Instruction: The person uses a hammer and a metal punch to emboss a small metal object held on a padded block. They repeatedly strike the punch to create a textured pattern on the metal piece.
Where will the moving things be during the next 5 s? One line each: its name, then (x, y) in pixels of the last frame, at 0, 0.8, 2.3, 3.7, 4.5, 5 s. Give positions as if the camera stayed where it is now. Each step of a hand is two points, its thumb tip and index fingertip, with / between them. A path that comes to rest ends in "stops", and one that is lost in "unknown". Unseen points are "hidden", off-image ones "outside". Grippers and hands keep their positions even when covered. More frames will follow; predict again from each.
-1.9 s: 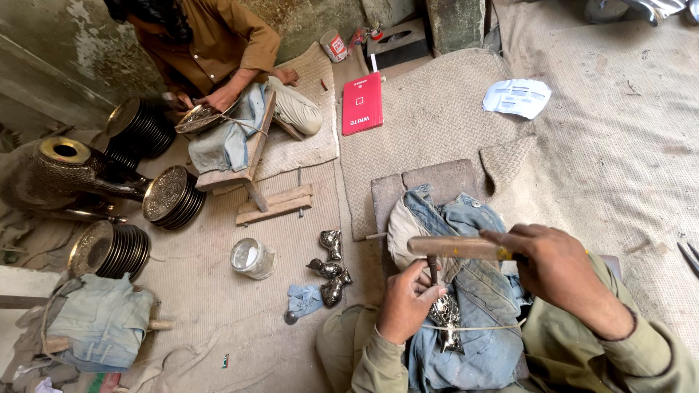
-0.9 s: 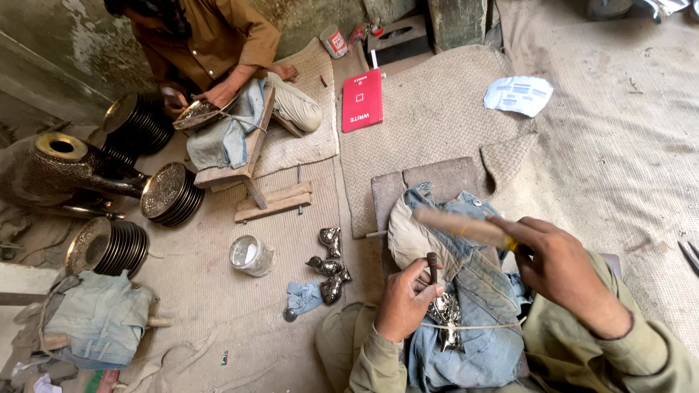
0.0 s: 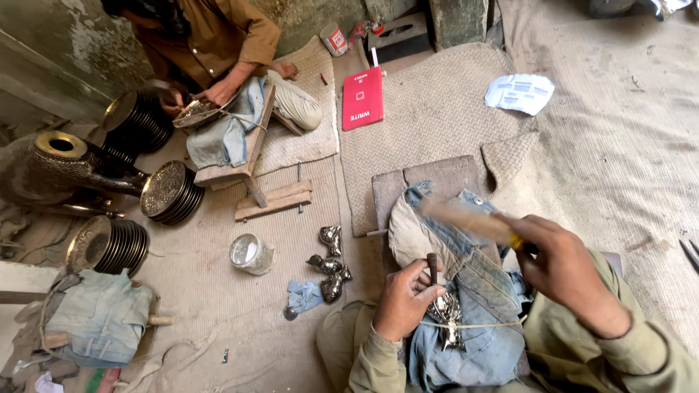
flat bar hammer with yellow handle: (494, 230) (495, 237) (498, 340) (538, 289) (529, 280) (536, 283)
dark metal punch: (433, 271) (430, 271) (418, 287) (438, 287) stops
left hand: (445, 290)/(441, 271) (441, 289)/(436, 273) (426, 297)/(419, 283) (447, 290)/(438, 276) (448, 290)/(438, 273) (450, 292)/(439, 269)
right hand: (521, 257)/(491, 221) (520, 250)/(495, 216) (484, 372)/(485, 345) (562, 305)/(530, 264) (562, 301)/(528, 265) (564, 297)/(535, 261)

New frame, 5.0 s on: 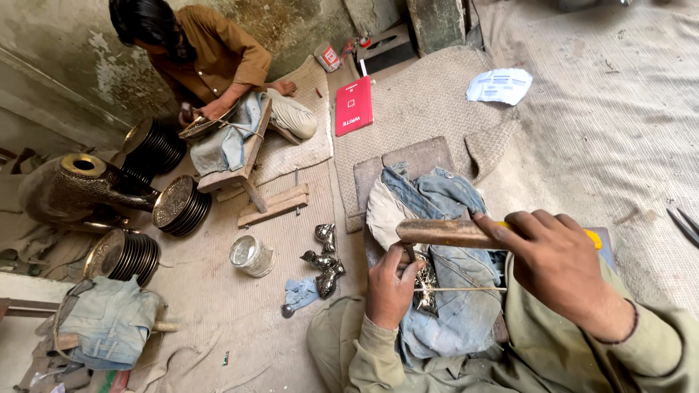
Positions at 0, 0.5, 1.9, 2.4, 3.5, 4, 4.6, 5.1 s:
flat bar hammer with yellow handle: (489, 235) (487, 230) (505, 244) (519, 221) (504, 238) (512, 231) (528, 223) (513, 251)
dark metal punch: (412, 255) (412, 255) (429, 232) (430, 235) (433, 233) (432, 233) (430, 234) (394, 245)
left hand: (422, 261)/(411, 240) (422, 262)/(412, 241) (432, 253)/(429, 223) (433, 255)/(430, 222) (433, 255)/(433, 226) (431, 254)/(435, 229) (430, 257)/(430, 223) (419, 251)/(409, 238)
right hand: (518, 247)/(483, 211) (516, 248)/(486, 210) (498, 267)/(506, 247) (504, 250)/(508, 232) (506, 256)/(510, 242) (507, 258)/(506, 238) (513, 247)/(523, 229) (517, 272)/(513, 241)

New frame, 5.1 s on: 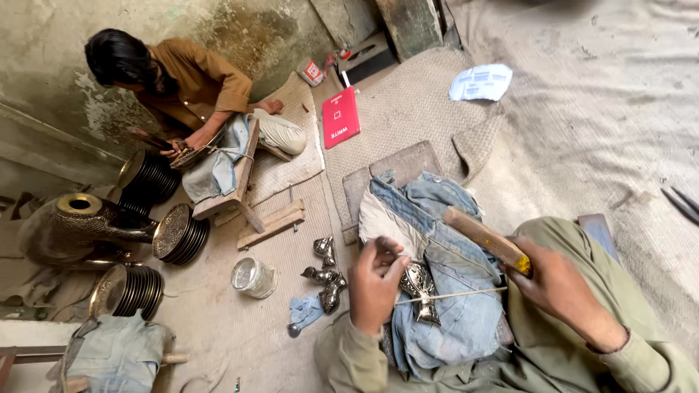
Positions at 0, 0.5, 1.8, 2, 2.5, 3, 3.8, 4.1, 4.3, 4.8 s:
flat bar hammer with yellow handle: (505, 251) (500, 251) (478, 246) (474, 249) (480, 242) (471, 246) (468, 249) (480, 255) (467, 266) (493, 270)
dark metal punch: (386, 255) (397, 280) (397, 286) (397, 288) (398, 282) (400, 285) (398, 290) (397, 287) (401, 281) (411, 266)
left hand: (410, 259)/(400, 246) (412, 272)/(401, 267) (407, 273)/(395, 263) (407, 273)/(395, 263) (408, 271)/(398, 261) (411, 270)/(399, 261) (407, 275)/(397, 268) (408, 274)/(395, 266) (408, 272)/(401, 265) (418, 273)/(409, 259)
right hand: (511, 271)/(504, 241) (520, 263)/(479, 226) (498, 258)/(460, 227) (498, 255)/(458, 225) (498, 250)/(461, 222) (497, 250)/(467, 219) (497, 257)/(461, 227) (491, 269)/(454, 232) (500, 266)/(461, 229) (520, 290)/(509, 262)

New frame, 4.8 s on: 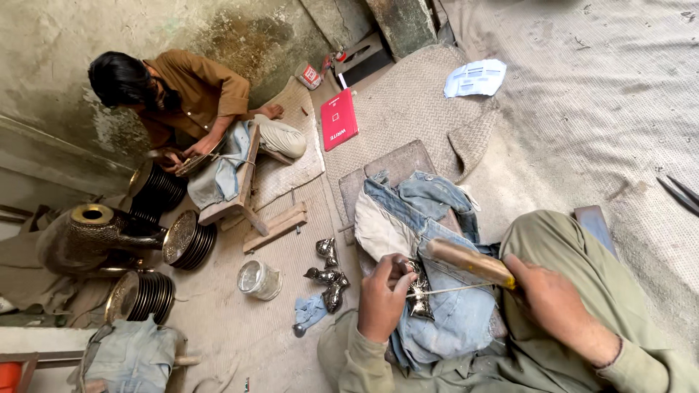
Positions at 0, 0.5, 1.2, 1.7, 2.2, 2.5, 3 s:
flat bar hammer with yellow handle: (489, 270) (496, 254) (498, 257) (496, 256) (493, 254) (508, 251) (537, 254)
dark metal punch: (406, 269) (417, 265) (416, 264) (417, 261) (418, 259) (417, 259) (425, 264)
left hand: (413, 275)/(404, 262) (424, 273)/(417, 253) (422, 273)/(417, 249) (420, 271)/(418, 247) (422, 273)/(419, 246) (422, 272)/(416, 247) (426, 274)/(423, 249)
right hand: (517, 290)/(506, 261) (513, 269)/(503, 245) (515, 271)/(501, 247) (515, 270)/(500, 242) (515, 270)/(502, 251) (514, 266)/(506, 243) (512, 270)/(516, 258)

